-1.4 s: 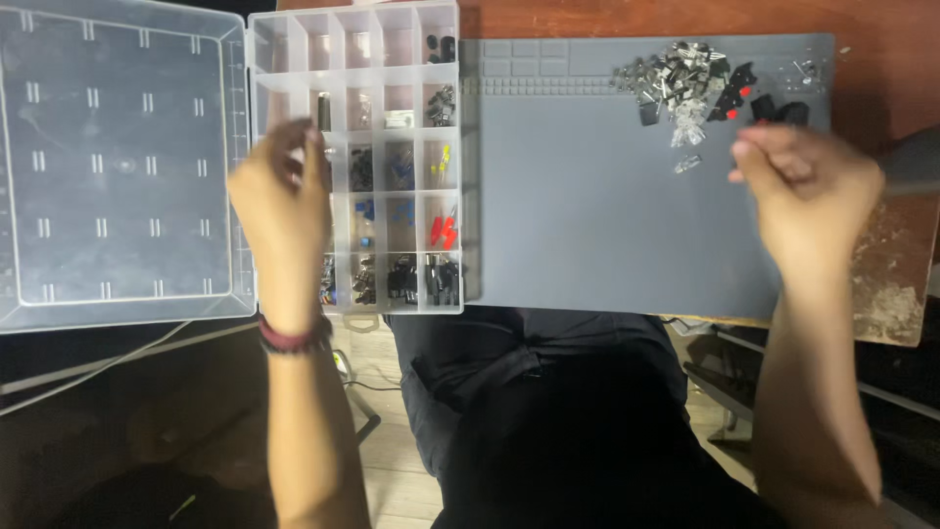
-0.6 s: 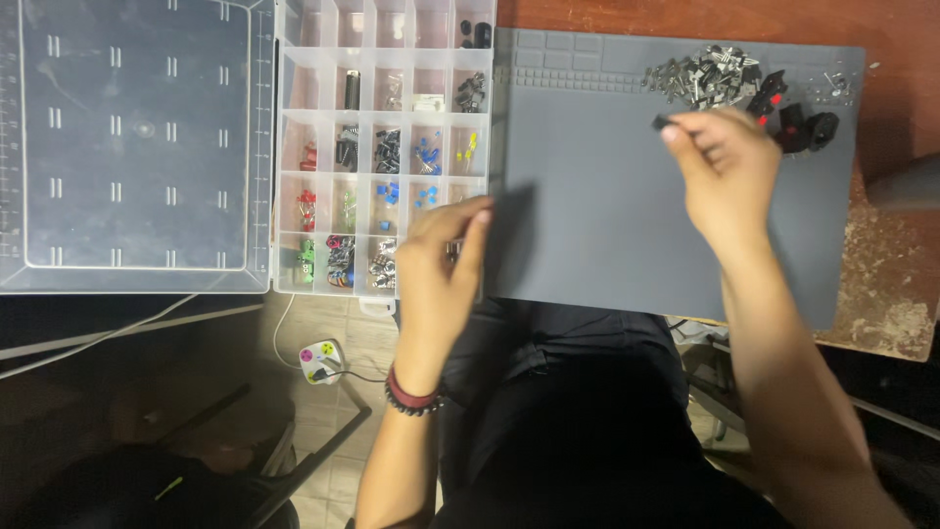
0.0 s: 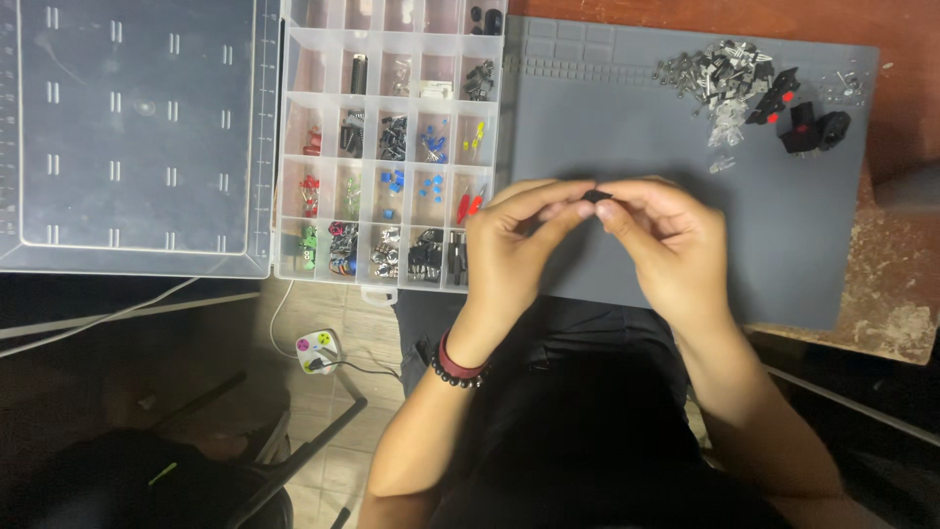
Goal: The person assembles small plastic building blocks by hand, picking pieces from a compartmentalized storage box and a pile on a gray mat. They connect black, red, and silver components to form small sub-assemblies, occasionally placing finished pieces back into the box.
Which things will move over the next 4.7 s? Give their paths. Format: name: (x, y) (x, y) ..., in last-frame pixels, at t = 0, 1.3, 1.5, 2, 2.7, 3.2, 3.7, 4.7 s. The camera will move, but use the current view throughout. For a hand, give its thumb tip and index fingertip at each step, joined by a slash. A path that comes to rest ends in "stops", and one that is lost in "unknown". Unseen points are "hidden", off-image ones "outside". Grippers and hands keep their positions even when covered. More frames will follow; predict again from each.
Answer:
small black rectangular component: (596, 197) (578, 199) (583, 203) (566, 215) (579, 205) (567, 211) (582, 206) (533, 241)
left hand: (594, 211)/(586, 186) (567, 201)/(568, 193) (569, 201)/(572, 192) (560, 205)/(558, 200) (578, 227)/(569, 196) (565, 217)/(557, 201) (557, 228)/(571, 204) (540, 253)/(528, 238)
right hand: (594, 205)/(597, 183) (592, 203)/(585, 196) (594, 199)/(582, 201) (558, 228)/(570, 193) (589, 212)/(583, 204) (570, 223)/(581, 196) (581, 219)/(586, 193) (541, 238)/(534, 248)

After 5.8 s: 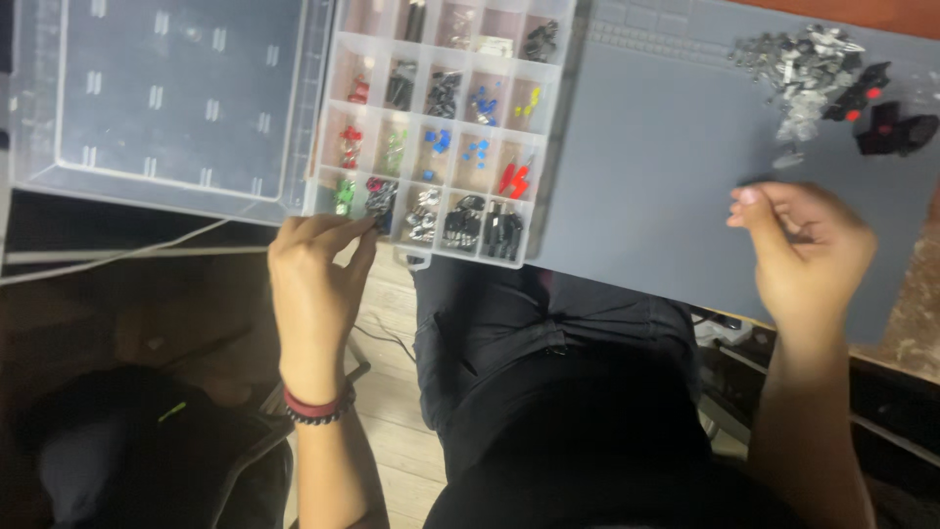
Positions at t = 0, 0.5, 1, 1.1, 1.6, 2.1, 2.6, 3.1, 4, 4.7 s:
long black terminal strip with two red tabs: (858, 94) (858, 94) (888, 106) (908, 99) (615, 177) (626, 177) (639, 165) (634, 158) stops
left hand: (369, 231)/(371, 219) (370, 217)/(376, 205) (421, 215)/(416, 200) (441, 215)/(441, 198) (632, 225)/(617, 160) (637, 214)/(631, 174) (633, 195)/(650, 174) (630, 186)/(647, 163) (623, 181)/(640, 158) (625, 184)/(641, 157)
right hand: (751, 187)/(743, 194) (877, 143)/(915, 120) (836, 109)/(870, 83) (847, 93)/(900, 76) (606, 177)/(616, 170) (642, 161)/(636, 157) (667, 149)/(656, 147) (654, 156)/(630, 143) (627, 190)/(623, 140) (648, 172)/(626, 141)

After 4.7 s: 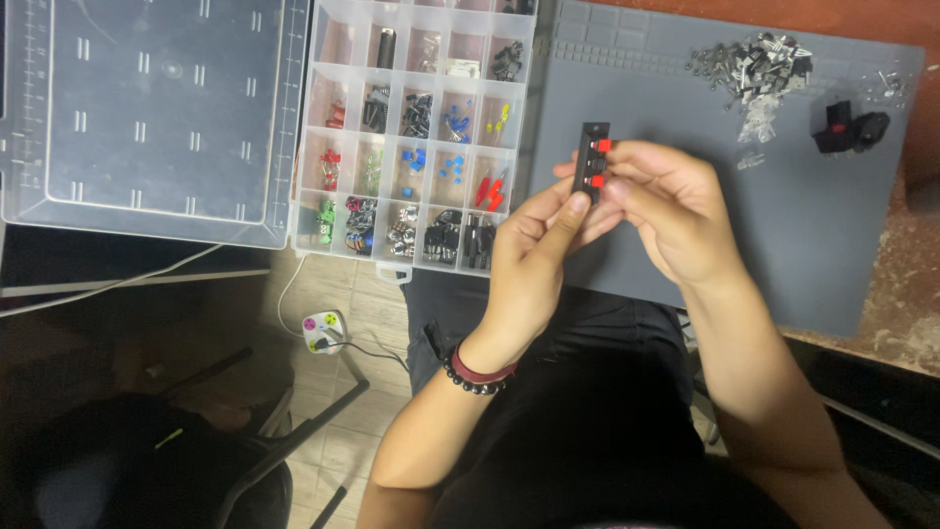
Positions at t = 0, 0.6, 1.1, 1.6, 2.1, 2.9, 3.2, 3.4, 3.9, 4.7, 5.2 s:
long black terminal strip with two red tabs: (590, 163) (594, 170) (602, 173) (601, 166) (605, 168) (569, 175) (585, 172) (587, 171) (592, 165) (590, 165) (596, 156)
left hand: (586, 192)/(602, 166) (586, 200)/(603, 175) (596, 204)/(615, 179) (595, 194)/(615, 173) (604, 199)/(625, 179) (567, 153)/(577, 124) (585, 148)/(596, 112) (581, 145)/(601, 116) (590, 162)/(586, 120) (590, 165)/(596, 142) (598, 173)/(599, 134)
right hand: (607, 180)/(587, 152) (601, 183)/(585, 162) (618, 165)/(598, 156) (641, 147)/(608, 148) (628, 142)/(606, 151) (577, 206)/(578, 185) (590, 206)/(593, 186) (590, 208)/(596, 185) (595, 203)/(604, 184) (595, 199)/(601, 182) (598, 192)/(606, 175)

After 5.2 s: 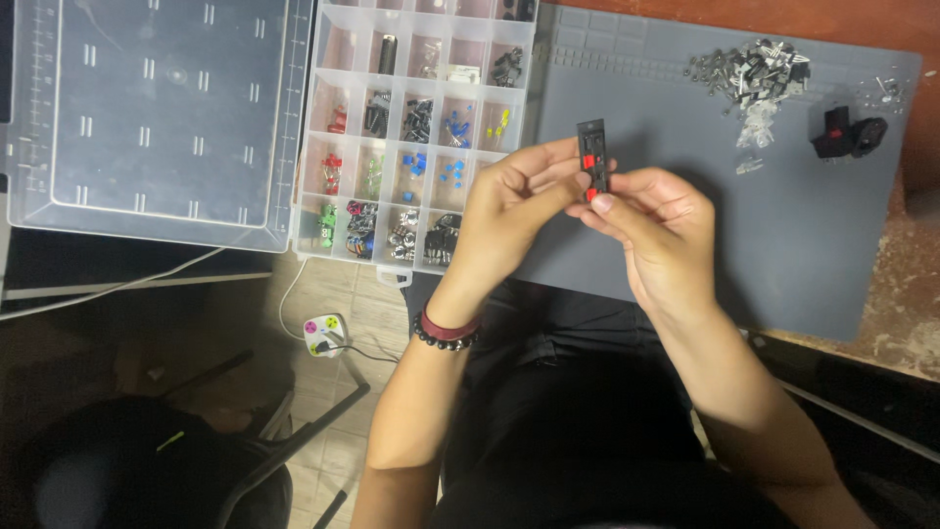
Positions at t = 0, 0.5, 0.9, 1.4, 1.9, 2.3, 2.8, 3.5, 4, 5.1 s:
left hand: (595, 179)/(596, 140) (600, 181)/(597, 137) (602, 190)/(595, 135) (589, 193)/(586, 137) (596, 206)/(588, 143) (592, 185)/(592, 144) (589, 180)/(589, 148) (583, 172)/(595, 154) (578, 166)/(580, 146) (565, 156)/(572, 148)
right hand: (595, 197)/(604, 180) (601, 193)/(607, 175) (605, 194)/(611, 177) (598, 197)/(605, 180) (597, 200)/(599, 181) (589, 202)/(598, 183) (596, 203)/(604, 185) (591, 204)/(599, 186) (621, 169)/(614, 149) (605, 171)/(610, 138)

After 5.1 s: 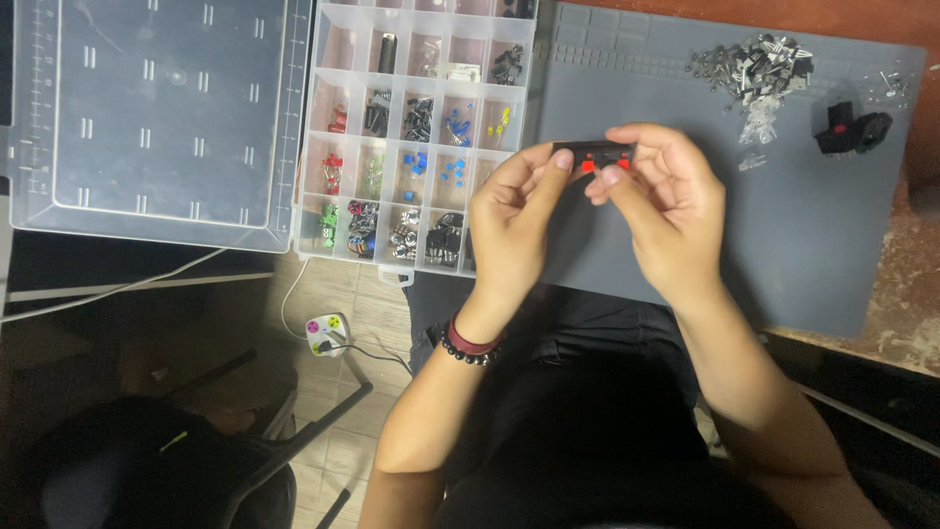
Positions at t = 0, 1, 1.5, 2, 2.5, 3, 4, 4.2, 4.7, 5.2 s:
long black terminal strip with two red tabs: (593, 156) (614, 150) (613, 148) (614, 151) (604, 153) (605, 154) (619, 153) (613, 156) (607, 153) (560, 137)
left hand: (568, 154)/(574, 145) (591, 160)/(588, 136) (605, 167)/(589, 136) (587, 166)/(583, 137) (603, 173)/(586, 137) (583, 165)/(583, 143) (601, 162)/(600, 140) (590, 163)/(587, 141) (608, 174)/(590, 141) (551, 155)/(536, 130)
right hand: (608, 169)/(613, 136) (646, 155)/(633, 126) (637, 157)/(633, 128) (621, 167)/(630, 134) (625, 167)/(621, 128) (630, 169)/(620, 140) (632, 169)/(631, 139) (623, 175)/(626, 138) (622, 169)/(618, 139) (601, 200)/(618, 132)

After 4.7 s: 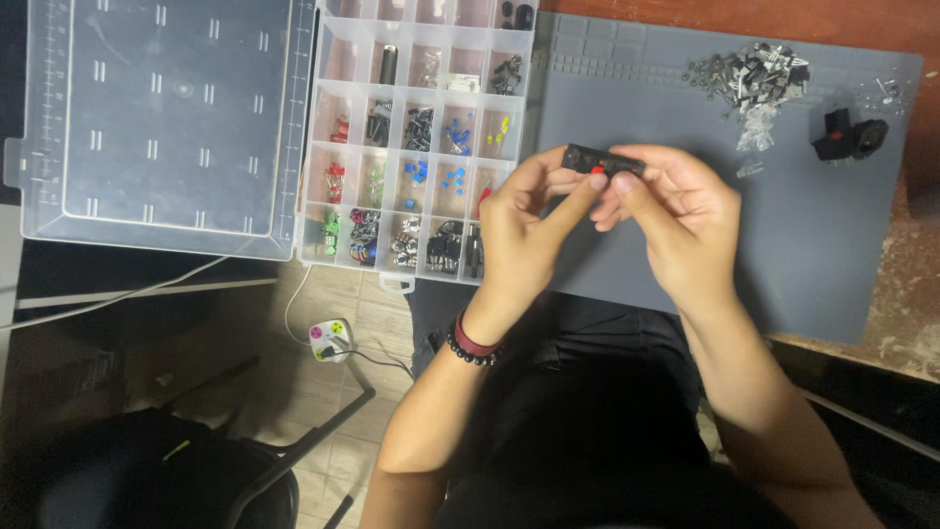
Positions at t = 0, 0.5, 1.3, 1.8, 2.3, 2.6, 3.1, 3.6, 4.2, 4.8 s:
long black terminal strip with two red tabs: (604, 163) (558, 147) (377, 47) (385, 56) stops
black switch with red rocker: (833, 147) (833, 147) (833, 147) (833, 147) (837, 143) (719, 155) (597, 186) (595, 193) (601, 187) (597, 194)
left hand: (605, 184)/(588, 151) (549, 165)/(535, 140) (374, 49)/(368, 19) (370, 56)/(375, 56) (406, 95)/(406, 75) (555, 189)/(558, 171) (592, 210)/(586, 161) (578, 188)/(579, 166) (602, 209)/(592, 168) (597, 209)/(589, 181)
right hand: (618, 178)/(614, 149) (598, 209)/(615, 142) (790, 233)/(790, 217) (852, 196)/(857, 190) (836, 162)/(860, 155) (714, 172)/(744, 135) (597, 203)/(607, 159) (584, 213)/(616, 198) (602, 193)/(614, 190) (601, 206)/(619, 172)

